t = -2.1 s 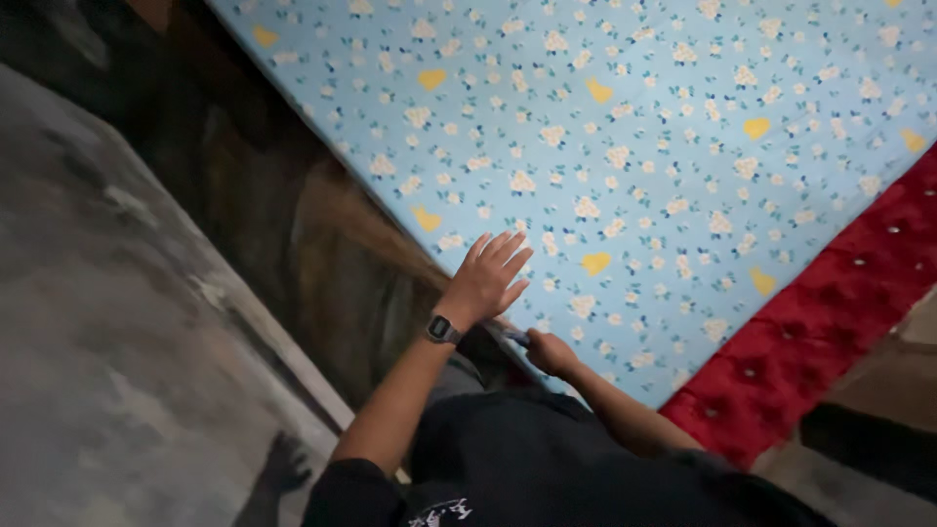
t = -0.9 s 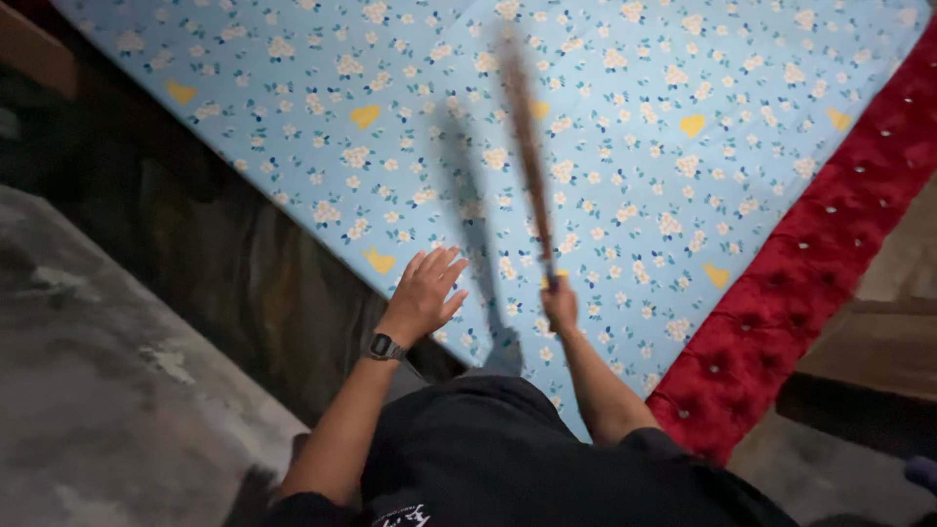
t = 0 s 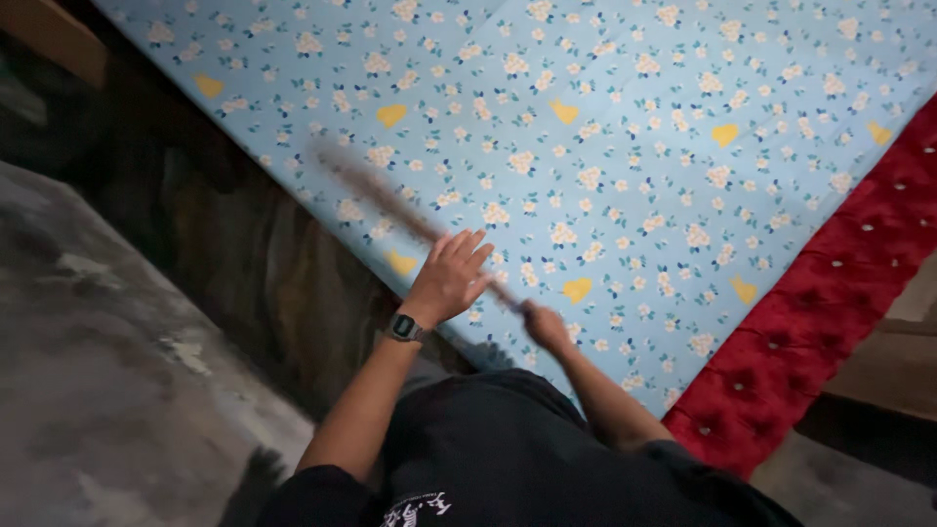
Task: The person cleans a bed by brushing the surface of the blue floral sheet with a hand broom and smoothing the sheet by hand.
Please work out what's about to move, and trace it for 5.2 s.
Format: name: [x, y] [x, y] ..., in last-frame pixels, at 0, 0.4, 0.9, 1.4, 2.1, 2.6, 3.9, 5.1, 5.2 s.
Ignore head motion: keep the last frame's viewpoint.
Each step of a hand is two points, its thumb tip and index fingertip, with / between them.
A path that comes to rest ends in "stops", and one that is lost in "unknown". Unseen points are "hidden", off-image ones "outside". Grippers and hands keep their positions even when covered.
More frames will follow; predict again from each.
stick hand broom with blue binding: [427, 234] [674, 221] [379, 279] [659, 208] [456, 202] [540, 195] [385, 267] [422, 224] [500, 182]
left hand: [488, 280]/[489, 245] [459, 275]/[458, 240] [462, 276]/[460, 241] [441, 280]/[438, 246] [451, 266]/[451, 229] [439, 264]/[437, 229] [469, 260]/[473, 222] stops
right hand: [528, 317]/[526, 309] [576, 260]/[587, 260] [493, 329]/[492, 319] [576, 253]/[577, 260] [522, 289]/[522, 284] [513, 289]/[518, 295] [494, 328]/[493, 319] [516, 307]/[515, 299] [536, 288]/[540, 279]

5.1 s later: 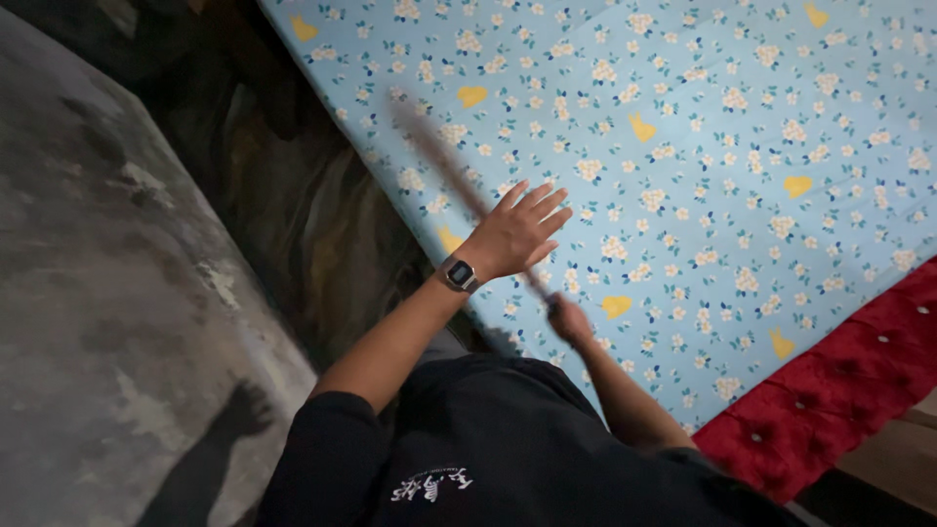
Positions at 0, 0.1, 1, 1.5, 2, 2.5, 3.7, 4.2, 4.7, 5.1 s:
stick hand broom with blue binding: [477, 208] [564, 183] [456, 207] [619, 200] [390, 169] [576, 176] outside outside outside outside
left hand: [551, 247]/[568, 210] [548, 248]/[562, 211] [538, 249]/[552, 213] [507, 236]/[519, 200] [486, 187]/[502, 156] [523, 238]/[522, 201] outside outside outside outside
right hand: [552, 308]/[552, 300] [576, 294]/[581, 286] [537, 304]/[538, 297] [554, 271]/[565, 268] [462, 283]/[471, 270] [473, 289]/[492, 286] outside outside outside outside

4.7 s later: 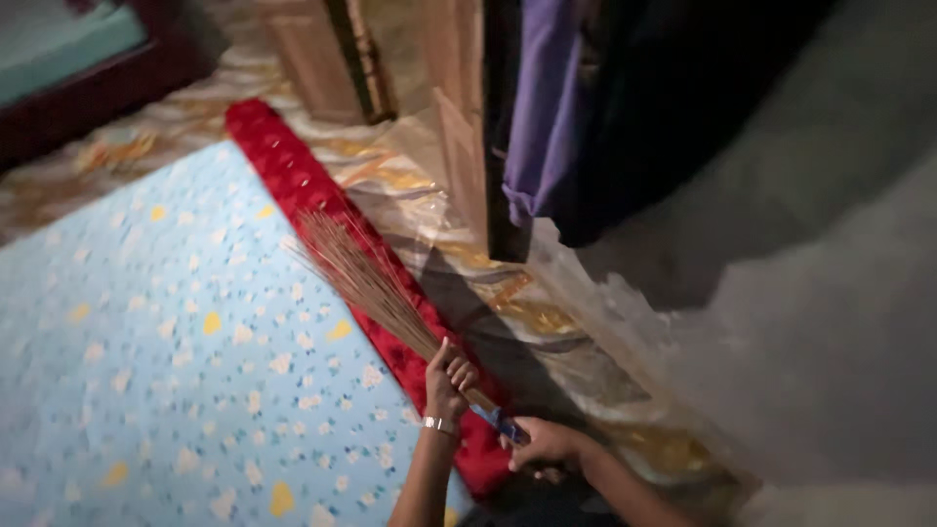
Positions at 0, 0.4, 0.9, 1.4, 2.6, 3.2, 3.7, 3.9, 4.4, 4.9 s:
stick hand broom with blue binding: [410, 331] [462, 304] [447, 275] [349, 205] [244, 83] [183, 40] [149, 20] [137, 9] [87, 31] [3, 54]
left hand: [441, 339]/[444, 360] [500, 307]/[502, 315] [478, 274]/[480, 283] [386, 197]/[392, 203] [277, 75]/[279, 77] [213, 38]/[219, 42] [184, 19]/[190, 22] [169, 11]/[176, 14] [109, 26]/[118, 28] [18, 47]/[28, 49]
right hand: [512, 467]/[505, 445] [583, 396]/[567, 376] [567, 329]/[548, 319] [463, 230]/[450, 223] [339, 86]/[335, 86] [274, 36]/[262, 39] [243, 10]/[239, 11] outside [174, 8]/[167, 16] [86, 21]/[81, 29]

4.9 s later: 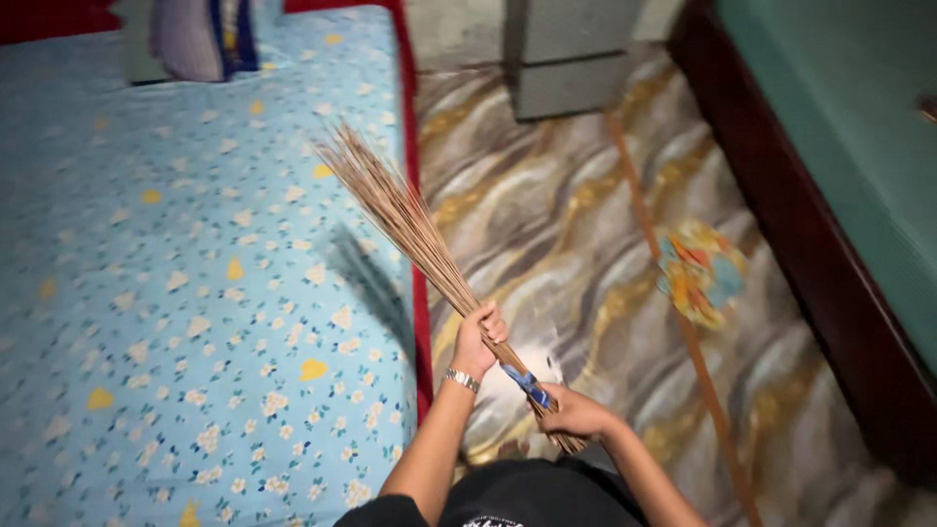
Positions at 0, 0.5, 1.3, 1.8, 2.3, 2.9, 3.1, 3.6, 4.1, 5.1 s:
stick hand broom with blue binding: [451, 285] [459, 211] [396, 105] [291, 65] [262, 78] [253, 77] [239, 62] [241, 65] [352, 165] [384, 183]
left hand: [492, 301]/[485, 315] [513, 222]/[510, 222] [446, 115]/[443, 114] [347, 74]/[343, 73] [339, 65]/[332, 69] [316, 58]/[292, 62] [302, 65]/[278, 70] [284, 38]/[261, 46] [283, 27]/[261, 35] [296, 40]/[276, 50]
right hand: [538, 429]/[531, 410] [554, 268]/[554, 255] [484, 139]/[478, 132] [401, 95]/[395, 91] [362, 64]/[355, 62] [339, 71]/[338, 70] [335, 68]/[336, 65] [303, 82]/[302, 76] [367, 103]/[360, 109] [369, 111]/[362, 122]

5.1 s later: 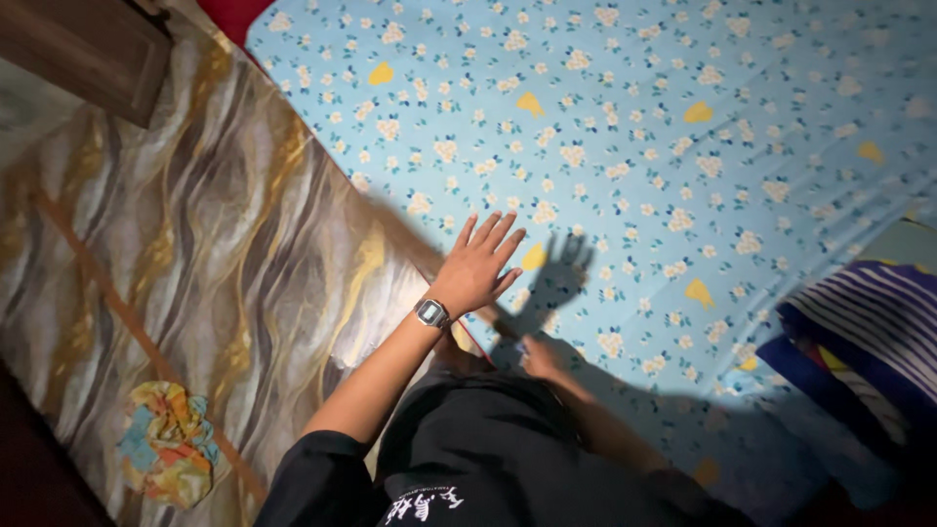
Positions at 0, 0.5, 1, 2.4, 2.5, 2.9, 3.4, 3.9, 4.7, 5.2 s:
stick hand broom with blue binding: [439, 274] [695, 244] [412, 289] [661, 214] [675, 239] [413, 285] [650, 210] [402, 244] [496, 181] [657, 151]
left hand: [518, 272]/[522, 231] [498, 268]/[499, 227] [490, 265]/[492, 225] [445, 239]/[447, 199] [441, 236]/[443, 194] [456, 225]/[463, 183] [449, 216]/[455, 175] [429, 197]/[433, 155] [438, 198]/[442, 157] [477, 217]/[477, 178]
right hand: [530, 357]/[529, 338] [597, 297]/[612, 299] [505, 356]/[503, 340] [587, 271]/[598, 272] [588, 268]/[600, 271] [495, 337]/[486, 309] [582, 267]/[592, 268] [481, 325]/[484, 312] [501, 291]/[513, 296] [613, 250]/[626, 255]

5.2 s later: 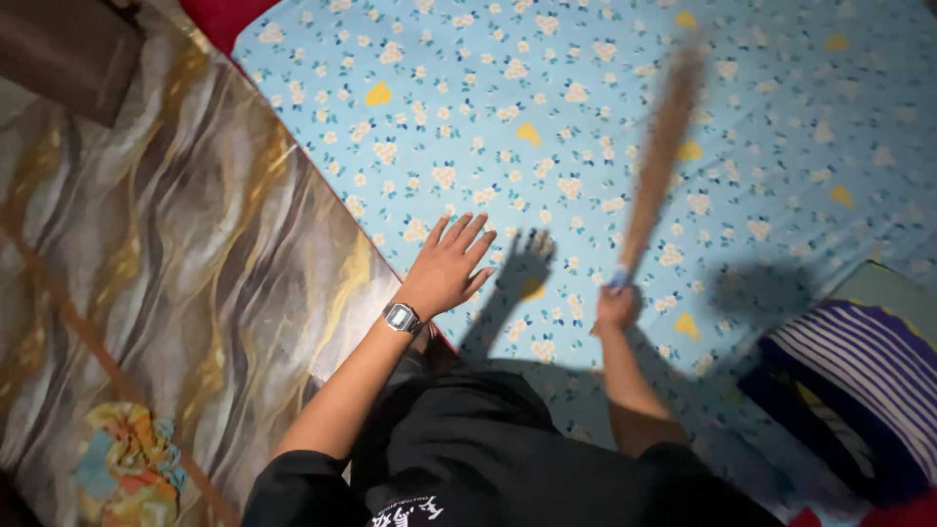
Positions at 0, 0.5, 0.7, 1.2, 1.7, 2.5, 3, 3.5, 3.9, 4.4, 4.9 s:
stick hand broom with blue binding: [651, 190] [536, 217] [394, 272] [628, 179] [381, 269] [443, 225] [545, 149] [421, 231] [476, 170] [474, 200] [496, 180]
left hand: [490, 269]/[492, 230] [471, 253]/[470, 217] [462, 246]/[463, 209] [421, 240]/[419, 203] [437, 241]/[436, 201] [431, 239]/[428, 200] [424, 241]/[422, 203] [414, 244]/[408, 210] [414, 243]/[409, 206] [403, 246]/[398, 210] [432, 256]/[430, 219]
right hand: [605, 284]/[618, 289] [524, 303]/[529, 304] [486, 328]/[486, 319] [566, 239]/[576, 241] [480, 325]/[479, 310] [487, 309]/[492, 301] [535, 246]/[548, 243] [482, 315]/[483, 309] [510, 265]/[518, 257] [487, 292]/[495, 294] [519, 272]/[523, 265]

